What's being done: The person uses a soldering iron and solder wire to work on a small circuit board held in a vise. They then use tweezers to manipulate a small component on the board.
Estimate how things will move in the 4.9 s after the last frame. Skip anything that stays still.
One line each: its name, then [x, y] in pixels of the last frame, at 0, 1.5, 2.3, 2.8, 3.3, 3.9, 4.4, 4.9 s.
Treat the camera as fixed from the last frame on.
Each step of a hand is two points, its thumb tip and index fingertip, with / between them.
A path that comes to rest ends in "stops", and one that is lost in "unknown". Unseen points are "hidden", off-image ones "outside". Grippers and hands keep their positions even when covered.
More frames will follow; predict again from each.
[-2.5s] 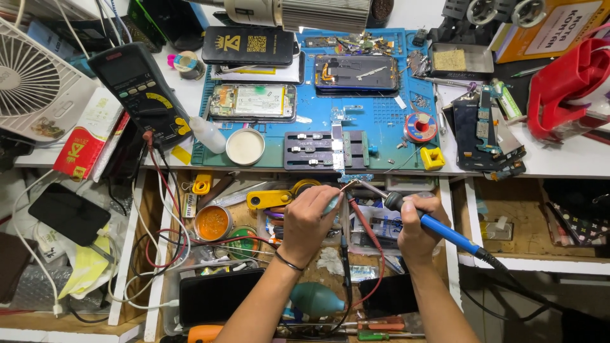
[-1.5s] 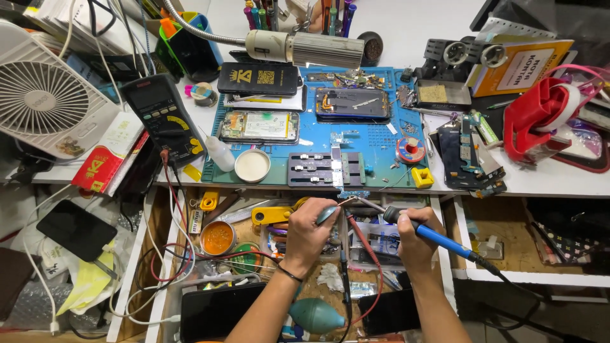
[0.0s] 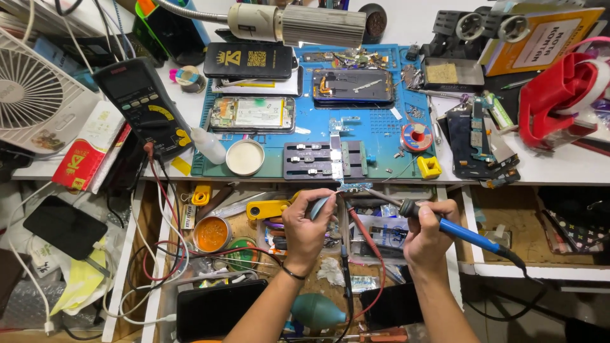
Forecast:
blue-handled soldering iron: [440, 222] [414, 233] [408, 233] [408, 235] [408, 235] [426, 243] [420, 240] [419, 239]
right hand: [424, 205]/[423, 207] [399, 219]/[402, 221] [393, 218]/[395, 220] [395, 220]/[395, 220] [394, 219]/[395, 220] [414, 227]/[415, 228] [406, 224]/[407, 224] [403, 223]/[405, 226]

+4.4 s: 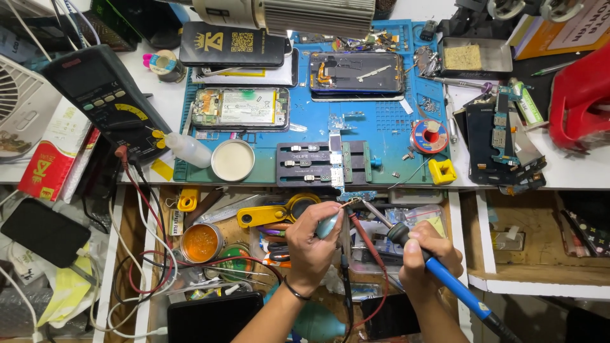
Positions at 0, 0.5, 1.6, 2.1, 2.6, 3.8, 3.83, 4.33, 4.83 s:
blue-handled soldering iron: [429, 261] [427, 260] [444, 267] [467, 260] [471, 249] [483, 253] [491, 259] outside outside
light blue-handled pick tool: [330, 222] [328, 222] [319, 231] [311, 227] hidden hidden hidden hidden hidden
left hand: [344, 216]/[339, 210] [342, 215]/[339, 210] [334, 223]/[330, 219] [332, 220]/[325, 217] [334, 264]/[326, 269] [296, 281]/[307, 273] [293, 279]/[305, 269] [269, 233]/[269, 214] [258, 229]/[258, 211]
right hand: [414, 241]/[414, 241] [410, 241]/[412, 243] [429, 253]/[429, 255] [461, 240]/[466, 236] [448, 229]/[467, 224] [463, 229]/[479, 222] [480, 241]/[493, 231] outside unknown

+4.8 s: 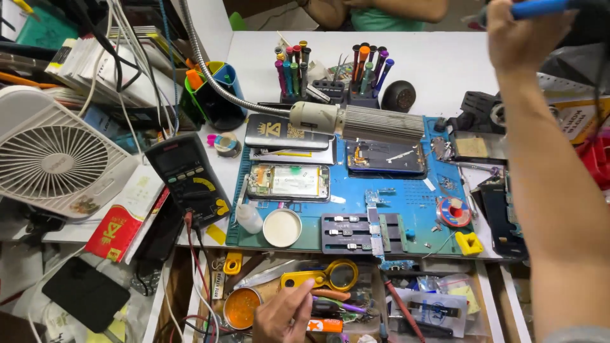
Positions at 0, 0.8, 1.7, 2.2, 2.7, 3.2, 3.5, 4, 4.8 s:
blue-handled soldering iron: [522, 64] [522, 132] [527, 134] stops
left hand: [309, 298]/[310, 280] [318, 306]/[320, 285] [281, 318]/[298, 294] [290, 319]/[302, 334] [274, 332]/outside [304, 310]/[308, 287] [326, 262]/[331, 217] [323, 251]/[340, 199] [164, 323]/[197, 304]

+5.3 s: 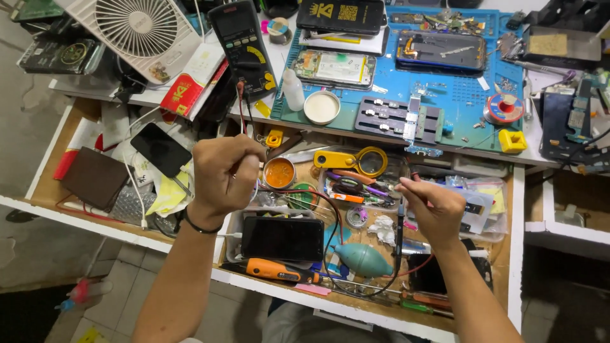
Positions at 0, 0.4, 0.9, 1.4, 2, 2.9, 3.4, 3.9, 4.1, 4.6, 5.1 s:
purple toothbrush: [375, 191] [375, 191] [376, 183] [377, 173] [508, 155] [483, 154] [484, 154] [494, 155] [483, 152] [408, 162] [389, 174]
translucent squeeze bottle: [293, 91] [293, 91] [293, 91] [293, 91] [295, 92] [379, 132] [383, 130] [332, 111] [278, 87] [291, 91] [297, 93]
left hand: [259, 153]/[263, 176] [285, 147]/[300, 108] [376, 192]/[377, 193] [397, 182]/[397, 174] [308, 100]/[297, 77] [371, 134]/[388, 134] [374, 132]/[390, 133] [342, 120]/[339, 98] [293, 89]/[270, 73] [306, 99]/[284, 79] [405, 185]/[414, 181]
right hand: [404, 184]/[404, 181] [444, 180]/[429, 195] [464, 182]/[432, 192] [387, 197]/[387, 170] [500, 155]/[479, 167] [476, 160]/[453, 170] [476, 159]/[453, 169] [482, 159]/[458, 166] [474, 165]/[461, 166] [409, 183]/[396, 186] [402, 190]/[382, 210]

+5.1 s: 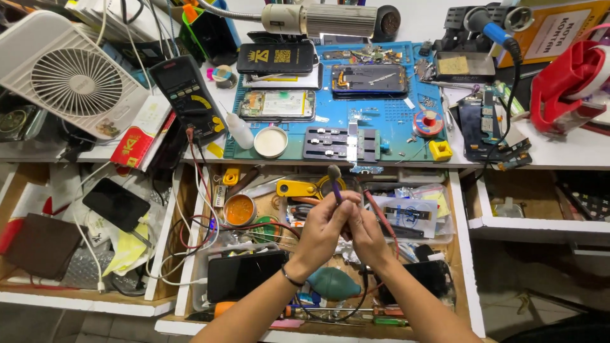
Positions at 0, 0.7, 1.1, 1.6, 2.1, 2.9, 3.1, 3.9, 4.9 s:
purple toothbrush: [337, 192] [341, 177] [344, 176] [349, 182] [351, 185] [351, 183] [346, 183] [333, 169] [351, 185]
left hand: [347, 201]/[356, 196] [340, 191]/[340, 188] [340, 191]/[343, 190] [340, 191]/[342, 189] [341, 193]/[346, 187] [341, 199]/[346, 186] [338, 200]/[345, 189] [326, 187]/[333, 175] [341, 201]/[348, 189]
right hand: [349, 206]/[336, 228] [380, 176]/[379, 163] [380, 175]/[382, 162] [381, 174]/[382, 163] [388, 171]/[384, 163] stops

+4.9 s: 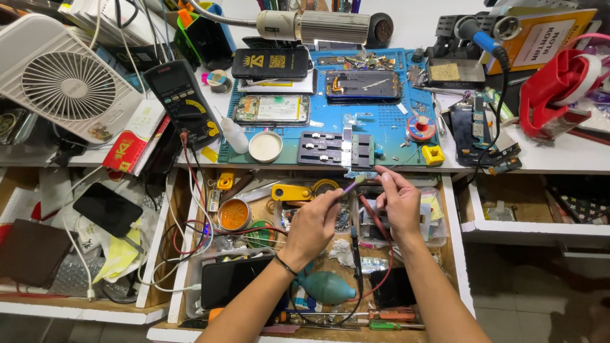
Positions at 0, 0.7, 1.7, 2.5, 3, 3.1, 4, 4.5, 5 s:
purple toothbrush: [346, 190] [328, 175] [369, 185] [407, 158] [398, 166] [390, 172] [371, 194] [375, 191] [377, 189]
translucent squeeze bottle: [234, 136] [234, 136] [234, 136] [262, 149] [307, 163] [308, 160] [316, 165] [321, 161] [321, 157]
left hand: [336, 205]/[343, 193] [324, 195]/[331, 184] [352, 212]/[360, 183] [270, 156]/[265, 138] [302, 172]/[311, 153] [300, 168]/[311, 151] [298, 163]/[323, 161] [304, 159]/[325, 159] [307, 157]/[325, 156]
right hand: [386, 175]/[380, 165] [386, 175]/[379, 167] [362, 198]/[346, 186] [406, 170]/[395, 166] [400, 172]/[387, 178] [397, 177]/[383, 188] [381, 204]/[381, 200] [385, 202]/[385, 197] [386, 201]/[388, 195]

